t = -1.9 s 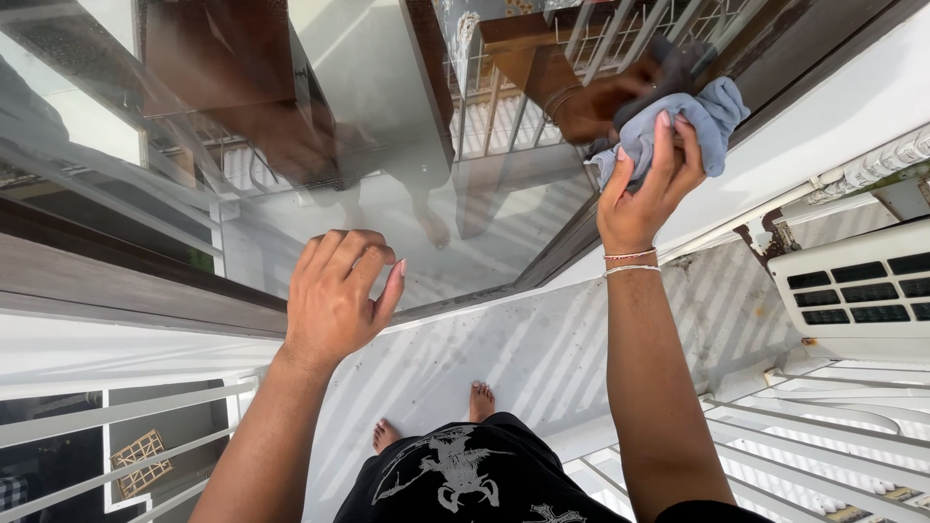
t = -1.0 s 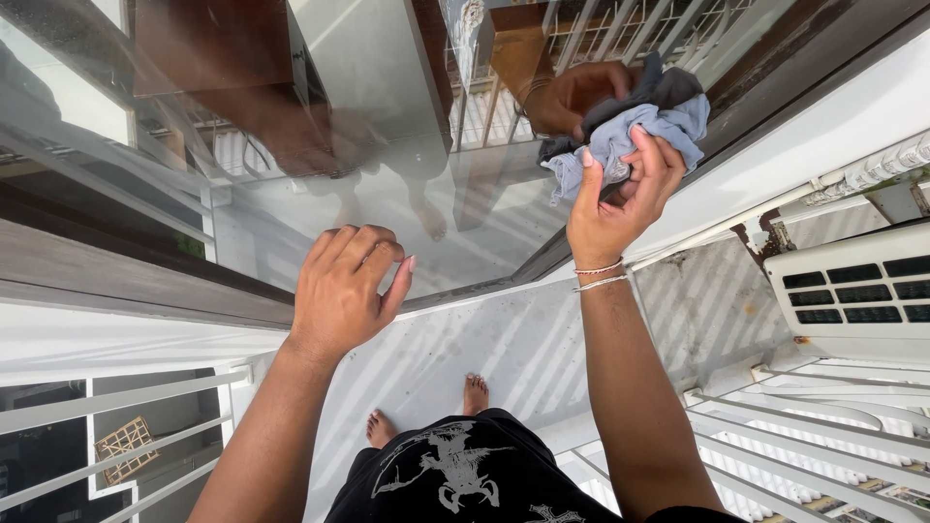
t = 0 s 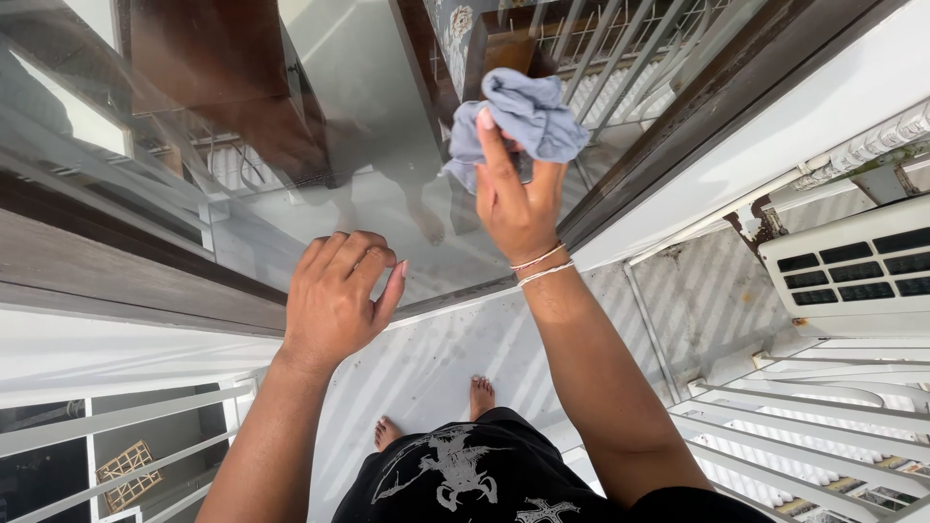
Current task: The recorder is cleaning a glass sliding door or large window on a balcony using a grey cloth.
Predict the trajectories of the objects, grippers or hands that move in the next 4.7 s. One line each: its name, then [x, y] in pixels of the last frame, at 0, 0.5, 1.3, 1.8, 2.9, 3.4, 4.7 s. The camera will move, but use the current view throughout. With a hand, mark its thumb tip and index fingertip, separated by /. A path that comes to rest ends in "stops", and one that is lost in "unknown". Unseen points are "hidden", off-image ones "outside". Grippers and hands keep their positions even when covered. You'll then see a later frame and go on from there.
blue-grey cloth: [519, 123] [689, 101] [516, 125] [332, 163] [229, 241] [378, 197] [408, 197]
left hand: [399, 264]/[385, 268] [418, 258]/[403, 259] [373, 279]/[358, 280] [311, 310]/[292, 315] [257, 330]/[240, 312] [264, 312]/[244, 301] [329, 301]/[308, 288]
right hand: [491, 150]/[487, 114] [652, 121]/[692, 85] [479, 148]/[534, 105] [307, 201]/[292, 165] [253, 272]/[196, 263] [371, 221]/[366, 204] [407, 221]/[378, 207]

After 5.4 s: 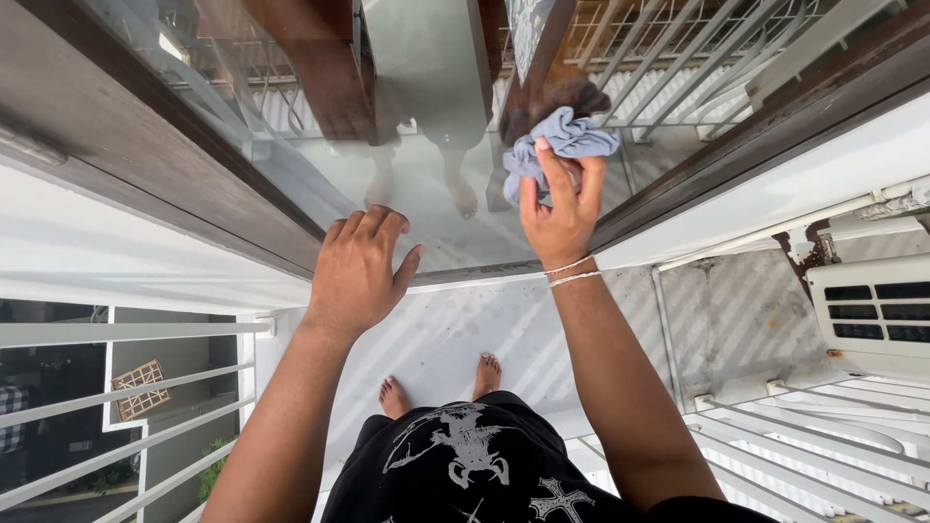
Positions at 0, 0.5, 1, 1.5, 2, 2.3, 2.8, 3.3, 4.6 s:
blue-grey cloth: [558, 147] [445, 146] [642, 136] [737, 133] [721, 145] [686, 164] [623, 175] [527, 173] [537, 173]
left hand: [414, 250]/[399, 230] [427, 250]/[412, 230] [466, 251]/[453, 231] [486, 250]/[473, 232] [492, 251]/[478, 235] [490, 252]/[476, 235] [459, 256]/[446, 239] [467, 252]/[454, 232] [424, 263]/[408, 247]
right hand: [534, 167]/[539, 142] [444, 182]/[426, 161] [615, 165]/[612, 142] [697, 163]/[719, 137] [681, 172]/[711, 146] [652, 189]/[681, 164] [598, 194]/[623, 171] [512, 206]/[514, 177] [521, 194]/[527, 169]

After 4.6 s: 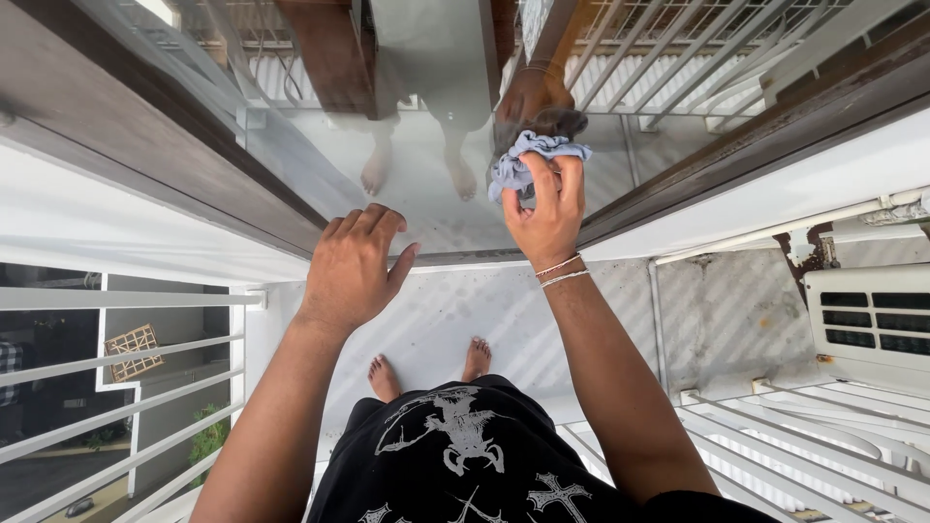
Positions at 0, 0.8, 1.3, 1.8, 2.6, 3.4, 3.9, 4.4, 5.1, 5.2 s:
blue-grey cloth: [535, 158] [292, 154] [293, 176] [340, 200] [290, 184] [486, 174] [525, 176] [368, 175] [454, 169] [481, 168]
left hand: [411, 248]/[395, 230] [365, 302]/[341, 289] [440, 502]/[462, 497] [410, 500]/[412, 492] [318, 306]/[307, 279] [384, 268]/[379, 240] [404, 269]/[397, 243] [384, 279]/[376, 252] [420, 266]/[413, 239] [428, 266]/[423, 238]
right hand: [516, 180]/[524, 153] [308, 183]/[271, 164] [306, 198]/[268, 181] [358, 221]/[329, 209] [307, 202]/[275, 182] [484, 196]/[473, 171] [517, 191]/[524, 171] [375, 196]/[350, 172] [464, 190]/[441, 165] [486, 186]/[469, 161]

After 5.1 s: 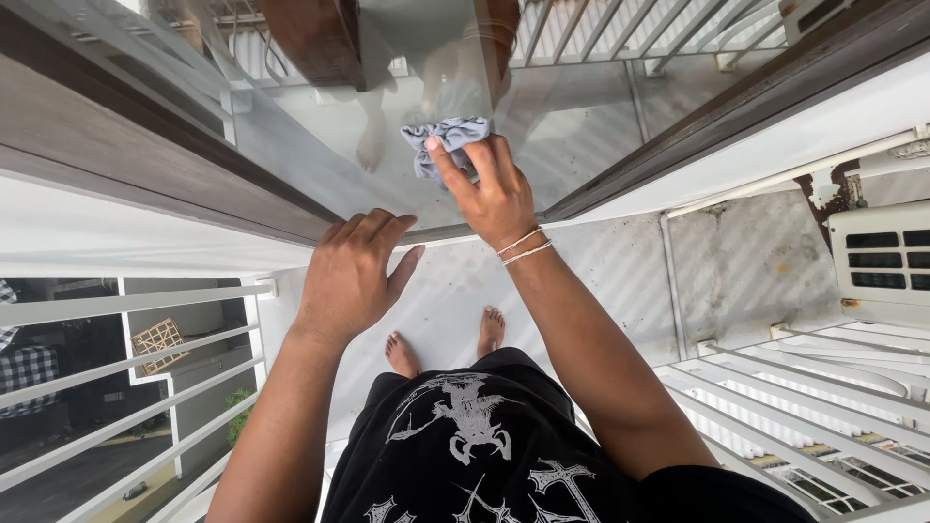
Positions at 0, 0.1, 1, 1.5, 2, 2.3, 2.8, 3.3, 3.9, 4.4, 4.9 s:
blue-grey cloth: [445, 142] [474, 138] [696, 116] [665, 136] [631, 158] [615, 157] [544, 161] [467, 171] [367, 183] [310, 194] [340, 202]
left hand: [418, 250]/[408, 222] [426, 249]/[418, 220] [499, 236]/[495, 209] [497, 238]/[490, 212] [475, 240]/[468, 215] [462, 242]/[454, 219] [435, 247]/[426, 224] [394, 264]/[382, 237] [337, 291]/[322, 267] [315, 300]/[300, 273] [315, 294]/[301, 270]
right hand: [457, 164]/[429, 139] [481, 157]/[459, 132] [675, 141]/[701, 112] [642, 161]/[672, 133] [610, 178]/[641, 153] [591, 171]/[619, 149] [528, 177]/[546, 160] [457, 191]/[461, 168] [373, 212]/[358, 183] [314, 203]/[301, 195] [345, 219]/[331, 210]

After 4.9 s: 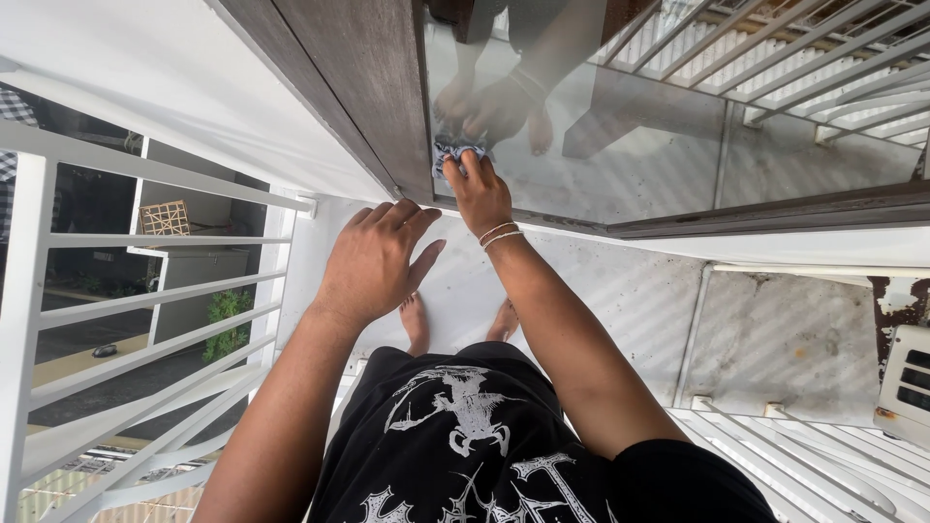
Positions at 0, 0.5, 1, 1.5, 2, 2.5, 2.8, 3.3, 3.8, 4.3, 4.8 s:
blue-grey cloth: [458, 154] [497, 151] [475, 151] [585, 174] [661, 187] [724, 201] [751, 205] [748, 210] [720, 213] [695, 214] [657, 205]
left hand: [439, 245]/[431, 215] [450, 247]/[444, 218] [467, 244]/[460, 215] [533, 243]/[528, 214] [585, 251]/[586, 224] [623, 259]/[625, 231] [631, 261]/[634, 234] [638, 266]/[636, 240] [631, 267]/[630, 243] [621, 267]/[620, 244] [592, 267]/[590, 243]
right hand: [455, 173]/[448, 160] [487, 175]/[492, 152] [473, 170]/[468, 155] [570, 196]/[576, 174] [639, 210]/[656, 187] [697, 220]/[725, 203] [722, 224]/[753, 206] [725, 227]/[755, 210] [698, 228]/[728, 212] [671, 228]/[701, 212] [635, 220]/[661, 203]

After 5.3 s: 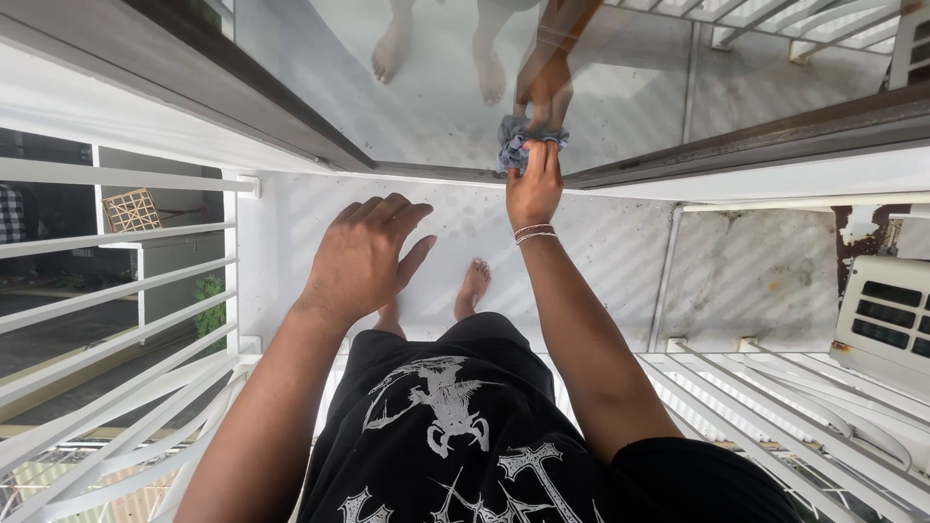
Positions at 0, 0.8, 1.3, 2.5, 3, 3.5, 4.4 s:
blue-grey cloth: [529, 145] [402, 139] [350, 134] [339, 171] [346, 140] [357, 137] [511, 154]
left hand: [429, 240]/[422, 213] [327, 247]/[315, 221] [297, 243]/[285, 215] [301, 189]/[268, 118] [298, 194]/[280, 118] [302, 195]/[308, 148] [374, 198]/[379, 162]
right hand: [512, 167]/[528, 147] [399, 162]/[392, 130] [350, 147]/[337, 128] [358, 170]/[363, 166] [354, 148]/[349, 142] [372, 142]/[366, 139] [527, 160]/[523, 152]

